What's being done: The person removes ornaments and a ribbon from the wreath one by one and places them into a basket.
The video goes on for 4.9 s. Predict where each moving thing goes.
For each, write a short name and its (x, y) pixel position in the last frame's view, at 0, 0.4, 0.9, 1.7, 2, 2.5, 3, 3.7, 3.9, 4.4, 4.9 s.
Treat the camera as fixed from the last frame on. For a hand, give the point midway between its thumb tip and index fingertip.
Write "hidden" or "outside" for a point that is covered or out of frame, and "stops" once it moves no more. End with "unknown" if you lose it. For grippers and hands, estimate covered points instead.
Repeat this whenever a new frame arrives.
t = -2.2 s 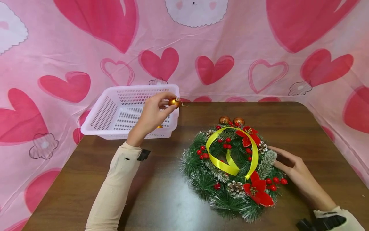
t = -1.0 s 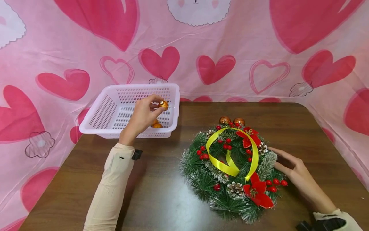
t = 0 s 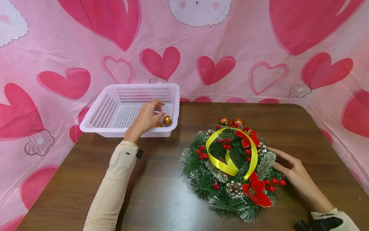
shiny copper ball ornament: (224, 121) (224, 121) (224, 121) (224, 121) (224, 121) (224, 121) (219, 122) (219, 117) (219, 115) (219, 113) (219, 111)
left hand: (164, 109) (164, 108) (168, 105) (190, 108) (202, 110) (220, 113) (219, 116) (219, 117) (220, 115) (220, 112) (220, 110)
right hand: (270, 156) (270, 156) (270, 156) (269, 152) (267, 149) stops

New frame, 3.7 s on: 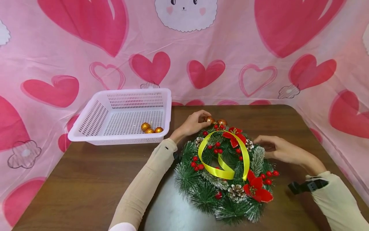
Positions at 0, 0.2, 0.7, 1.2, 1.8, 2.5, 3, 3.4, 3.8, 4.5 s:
shiny copper ball ornament: (209, 121) (209, 118) (209, 117) (209, 115) (207, 111) (202, 104) (191, 99) (176, 101) (164, 106) (157, 106)
left hand: (211, 119) (211, 117) (212, 115) (211, 113) (209, 109) (202, 101) (191, 98) (176, 100) (164, 104) (156, 105)

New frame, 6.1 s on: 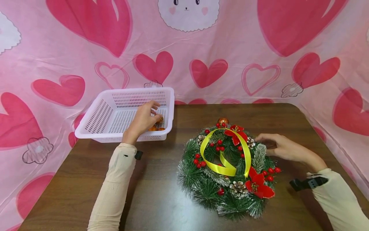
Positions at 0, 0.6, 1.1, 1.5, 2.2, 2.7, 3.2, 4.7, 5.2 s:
shiny copper ball ornament: (223, 122) (223, 122) (223, 122) (223, 122) (223, 122) (223, 122) (213, 127) (206, 119) (205, 118)
green Christmas wreath: (225, 170) (224, 170) (223, 170) (223, 170) (221, 171) (221, 174) (224, 181) stops
left hand: (160, 110) (172, 107) (193, 110) (207, 114) (211, 119) (211, 119) (216, 128) (216, 118) (214, 117)
right hand: (260, 149) (255, 144) (260, 140) (260, 148) (259, 156) (259, 157) (259, 159) stops

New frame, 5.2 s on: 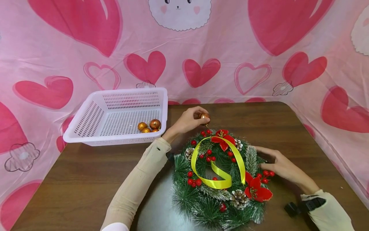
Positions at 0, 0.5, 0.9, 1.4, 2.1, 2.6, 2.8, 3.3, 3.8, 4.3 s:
shiny copper ball ornament: (205, 118) (204, 118) (202, 113) (195, 105) (163, 105) (143, 111) (135, 108) (128, 108) (122, 112) (125, 118)
left hand: (209, 117) (208, 116) (207, 112) (198, 104) (166, 102) (143, 108) (135, 105) (125, 105) (120, 110) (122, 115)

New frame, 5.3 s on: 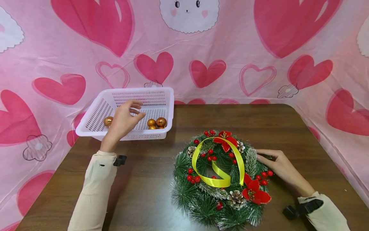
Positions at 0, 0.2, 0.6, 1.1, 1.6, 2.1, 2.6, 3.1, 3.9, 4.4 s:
yellow satin ribbon: (218, 164) (218, 164) (218, 164) (218, 164) (218, 163) (218, 162) (217, 154) (214, 142) (179, 112) (156, 97)
left hand: (142, 108) (150, 111) (179, 132) (206, 178) (208, 186) (206, 184) (206, 176) (194, 166) (155, 120) (122, 92)
right hand: (256, 156) (257, 155) (259, 150) (243, 154) (240, 158) (243, 155) (245, 148) (246, 133) (214, 109) (190, 100)

